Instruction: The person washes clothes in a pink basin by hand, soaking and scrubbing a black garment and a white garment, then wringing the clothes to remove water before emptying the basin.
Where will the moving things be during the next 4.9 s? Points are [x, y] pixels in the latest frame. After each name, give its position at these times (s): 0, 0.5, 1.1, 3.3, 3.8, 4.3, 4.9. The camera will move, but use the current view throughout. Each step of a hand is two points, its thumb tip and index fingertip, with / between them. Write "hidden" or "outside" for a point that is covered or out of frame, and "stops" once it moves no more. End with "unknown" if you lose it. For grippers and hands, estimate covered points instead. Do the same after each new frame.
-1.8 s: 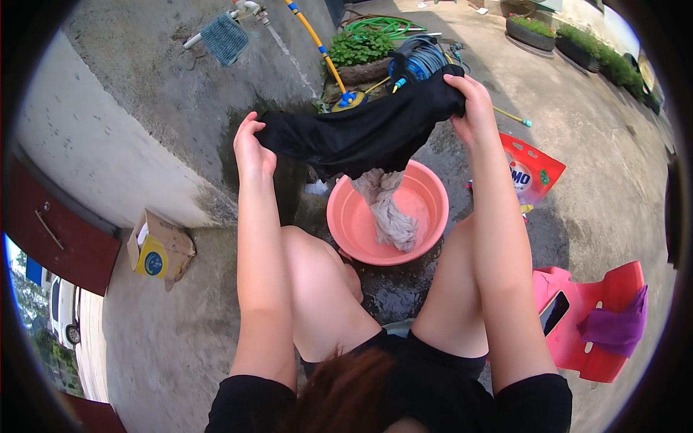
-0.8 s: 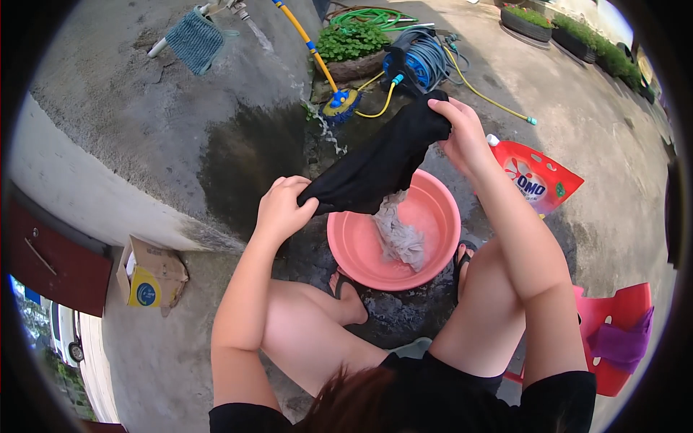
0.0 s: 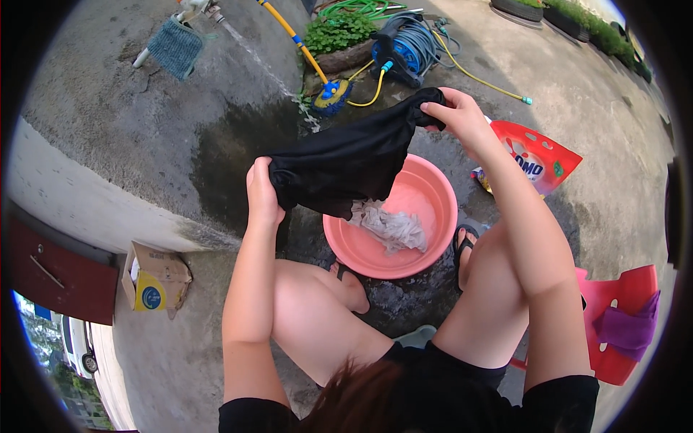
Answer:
left hand: [266, 155]/[279, 157] [261, 154]/[273, 156] [276, 151]/[282, 151] [288, 151]/[292, 156] stops

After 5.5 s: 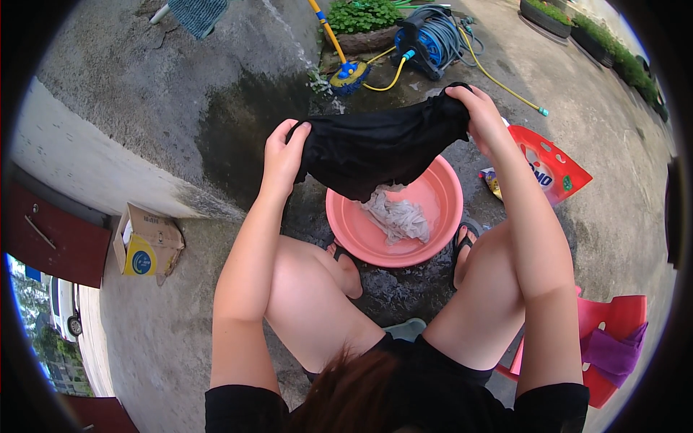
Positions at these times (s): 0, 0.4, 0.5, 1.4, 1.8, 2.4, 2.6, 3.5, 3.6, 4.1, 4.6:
black garment: [377, 145] [378, 151] [376, 152] [370, 152] [369, 154] [374, 151] [371, 154] [369, 155] stops
right hand: [450, 89]/[447, 90] [439, 102]/[440, 103] [441, 100]/[441, 101] [431, 100]/[434, 102] [423, 106]/[426, 102] [437, 97]/[438, 100] [427, 101]/[430, 103] [427, 100]/[431, 102] [422, 104]/[425, 104] [422, 104]/[428, 101] [410, 114]/[417, 110]

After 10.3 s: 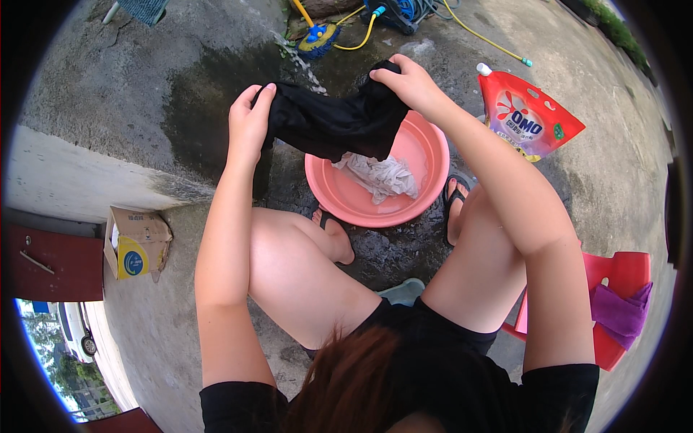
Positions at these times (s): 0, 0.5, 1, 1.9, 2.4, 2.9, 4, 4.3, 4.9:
black garment: [336, 121] [336, 121] [336, 121] [336, 123] [335, 123] [334, 124] [330, 133] [341, 133] [355, 138]

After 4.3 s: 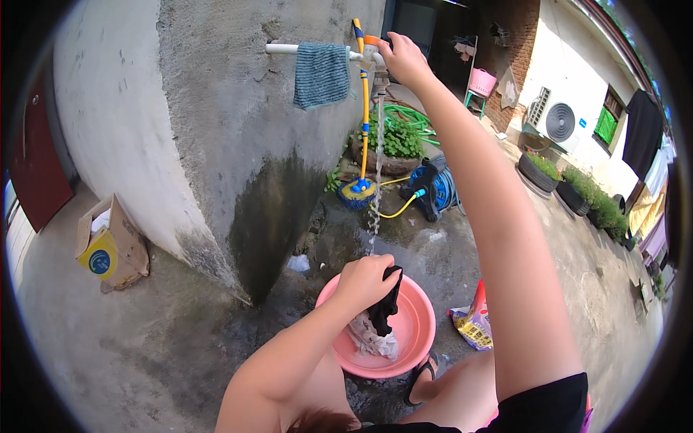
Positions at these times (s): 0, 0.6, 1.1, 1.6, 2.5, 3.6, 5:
black garment: [384, 303] [390, 309] [382, 284] [391, 297] [404, 237] [387, 323] [384, 346]
white garment: [374, 338] [374, 338] [374, 338] [374, 338] [388, 320] [351, 334] [342, 354]
pink plastic basin: [376, 323] [376, 323] [376, 323] [376, 323] [376, 323] [368, 329] [375, 353]
left hand: [397, 272]/[385, 270] [402, 275]/[392, 273] [401, 253]/[396, 246] [356, 304]/[352, 281] [380, 198]/[378, 201] [360, 374]/[348, 370] [373, 347]/[367, 328]
right hand: [378, 43]/[388, 37] [383, 71]/[396, 57] [378, 312]/[381, 305] [433, 284]/[431, 281] [463, 236]/[460, 234] [376, 374]/[381, 374] [375, 350]/[390, 339]

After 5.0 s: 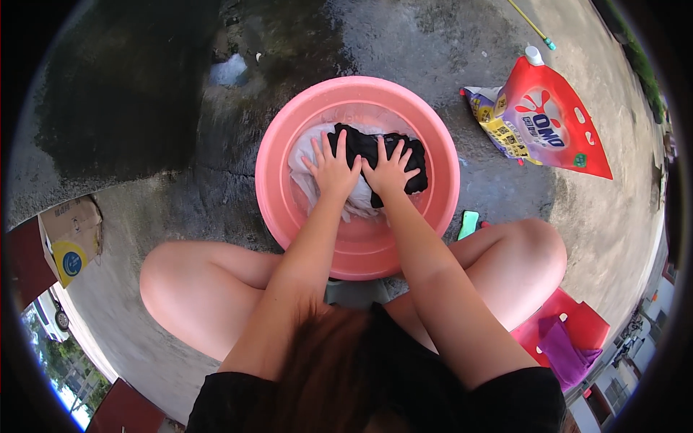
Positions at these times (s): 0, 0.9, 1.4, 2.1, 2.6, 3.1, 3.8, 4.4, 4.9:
black garment: [374, 154] [368, 146] [362, 142] [361, 145] [328, 139] [328, 137] [330, 163] [324, 163] [320, 146]
white garment: [319, 173] [342, 199] [344, 192] [371, 186] [366, 164] [424, 229] [394, 199] [389, 186] [360, 174]
left hand: [357, 158]/[341, 131] [350, 156]/[334, 130] [329, 146]/[320, 131] [337, 194]/[331, 192] [305, 168]/[313, 158] [322, 170]/[341, 171] [300, 170]/[314, 164] [284, 193]/[307, 172] [261, 185]/[305, 156]
right hand: [362, 161]/[382, 138] [356, 159]/[377, 134] [368, 152]/[382, 130] [338, 226]/[357, 199] [388, 150]/[385, 140] unknown

